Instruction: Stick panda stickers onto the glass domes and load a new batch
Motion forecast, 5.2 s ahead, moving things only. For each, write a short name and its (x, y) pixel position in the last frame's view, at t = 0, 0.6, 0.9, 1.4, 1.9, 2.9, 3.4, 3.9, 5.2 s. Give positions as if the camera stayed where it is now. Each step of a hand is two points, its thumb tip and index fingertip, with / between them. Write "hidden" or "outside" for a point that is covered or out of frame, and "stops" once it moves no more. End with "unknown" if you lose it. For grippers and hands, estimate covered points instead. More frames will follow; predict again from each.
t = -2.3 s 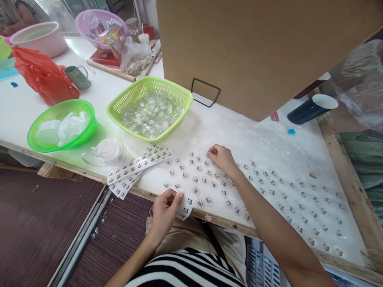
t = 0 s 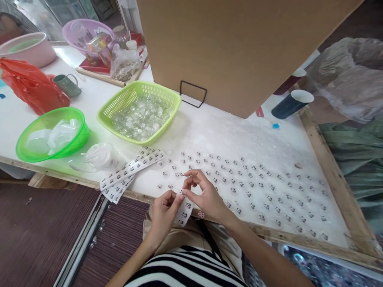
panda sticker sheet: (185, 211) (185, 207) (184, 208) (185, 208) (184, 208) (185, 206) (188, 212) (188, 214) (195, 225)
small panda sticker: (183, 175) (207, 146) (205, 148) (204, 150) hidden hidden hidden hidden hidden
left hand: (183, 195)/(178, 206) (181, 196)/(176, 207) (180, 196)/(176, 207) (182, 196)/(177, 207) (181, 197)/(176, 209) (179, 193)/(178, 205) (183, 195)/(180, 206) (183, 198)/(179, 210) (190, 210)/(180, 222)
right hand: (184, 189)/(185, 176) (208, 145)/(216, 137) (206, 147)/(210, 140) (204, 147)/(204, 140) (178, 155)/(176, 156) (187, 198)/(189, 193) (192, 197)/(190, 195) (194, 198)/(193, 198) (217, 148)/(220, 139)

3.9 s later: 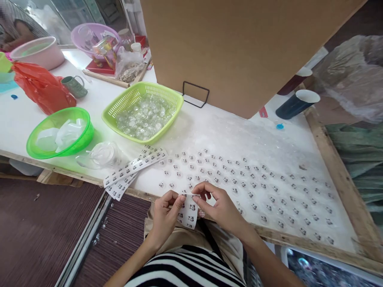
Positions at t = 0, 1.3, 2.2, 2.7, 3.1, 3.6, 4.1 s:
panda sticker sheet: (189, 211) (195, 223) (193, 213) (194, 214) (196, 220) stops
left hand: (183, 196)/(179, 208) (191, 208)/(180, 220) (186, 199)/(179, 213) (188, 199)/(187, 204) (191, 205)/(189, 213) (193, 204)/(190, 211) (190, 202)/(187, 210)
right hand: (195, 196)/(193, 196) (219, 148)/(222, 139) (199, 188)/(197, 171) (205, 180)/(204, 172) (228, 149)/(228, 151) (226, 152)/(226, 148) (198, 190)/(197, 188)

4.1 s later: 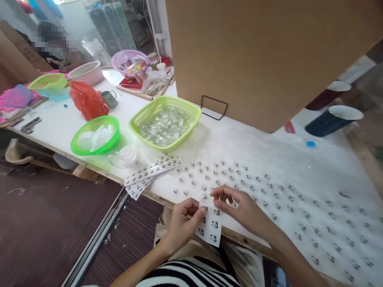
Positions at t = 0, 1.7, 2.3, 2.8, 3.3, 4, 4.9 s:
panda sticker sheet: (210, 226) hidden (215, 213) (211, 216) (204, 205) (210, 222) (217, 226)
round green plastic basket: (96, 136) (82, 133) (73, 104) (105, 132) (109, 129) stops
small panda sticker: hidden hidden hidden hidden hidden (223, 187) (259, 164)
left hand: (205, 208)/(201, 216) (84, 147)/(86, 148) (70, 125)/(67, 121) (113, 147)/(109, 142) (167, 187)/(167, 174) (211, 201)/(205, 209) (218, 210)/(210, 219)

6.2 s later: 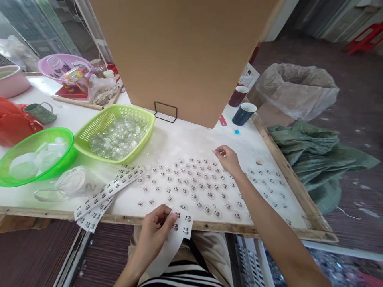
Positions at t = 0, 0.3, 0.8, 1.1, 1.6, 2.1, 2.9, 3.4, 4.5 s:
panda sticker sheet: (178, 230) (179, 227) (177, 226) (171, 225) (168, 228) (175, 225) (178, 224) stops
small panda sticker: hidden hidden hidden hidden (177, 205) (176, 187) (223, 158) (220, 159) hidden
left hand: (176, 213)/(173, 223) (177, 212)/(173, 222) (175, 210)/(171, 219) (170, 204)/(167, 216) (170, 203)/(167, 213) (175, 205)/(171, 216) (176, 209)/(173, 219) (178, 209)/(174, 219) (180, 208)/(177, 216)
right hand: (215, 152)/(216, 152) (213, 156)/(213, 157) (211, 156)/(211, 155) (180, 199)/(180, 196) (178, 204)/(179, 207) (177, 201)/(177, 187) (222, 158)/(226, 150) (221, 158)/(222, 150) (227, 159)/(228, 157)

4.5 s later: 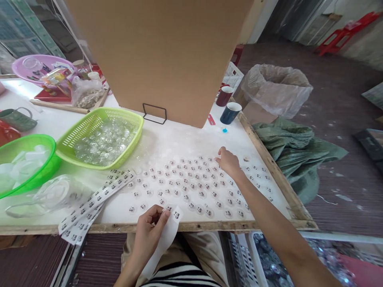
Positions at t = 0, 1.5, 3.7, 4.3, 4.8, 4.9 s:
panda sticker sheet: (169, 228) (163, 237) hidden hidden hidden hidden
left hand: (170, 212)/(168, 221) (166, 206)/(161, 219) (6, 171)/outside unknown
right hand: (217, 158)/(217, 156) (173, 210)/(174, 211) (218, 178)/(223, 172) (227, 156)/(231, 151) (227, 158)/(230, 152) (226, 159)/(229, 152)

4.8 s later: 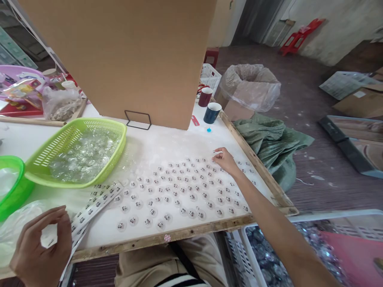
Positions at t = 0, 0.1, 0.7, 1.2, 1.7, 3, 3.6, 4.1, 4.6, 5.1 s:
panda sticker strip: (95, 206) (95, 206) (95, 206) (95, 206) (102, 202) (119, 207) (160, 241) (162, 236) (162, 236) (170, 236)
small panda sticker: hidden hidden hidden hidden hidden hidden hidden (167, 211) (175, 198) (174, 191)
left hand: (69, 228)/(59, 210) (70, 226)/(64, 208) (86, 220)/(82, 206) (99, 216)/(98, 208) (102, 213)/(100, 206) (100, 227)/(111, 216) (152, 236)/(155, 234) (157, 216)/(158, 226) (160, 213)/(158, 227) (169, 215)/(168, 226)
right hand: (213, 158)/(215, 152) (213, 159)/(214, 152) (221, 153)/(223, 150) (223, 159)/(223, 160) (221, 161)/(224, 159) (148, 208)/(147, 198) (159, 218)/(158, 212) (169, 210)/(170, 211) (176, 201)/(177, 200) (174, 208)/(175, 195)

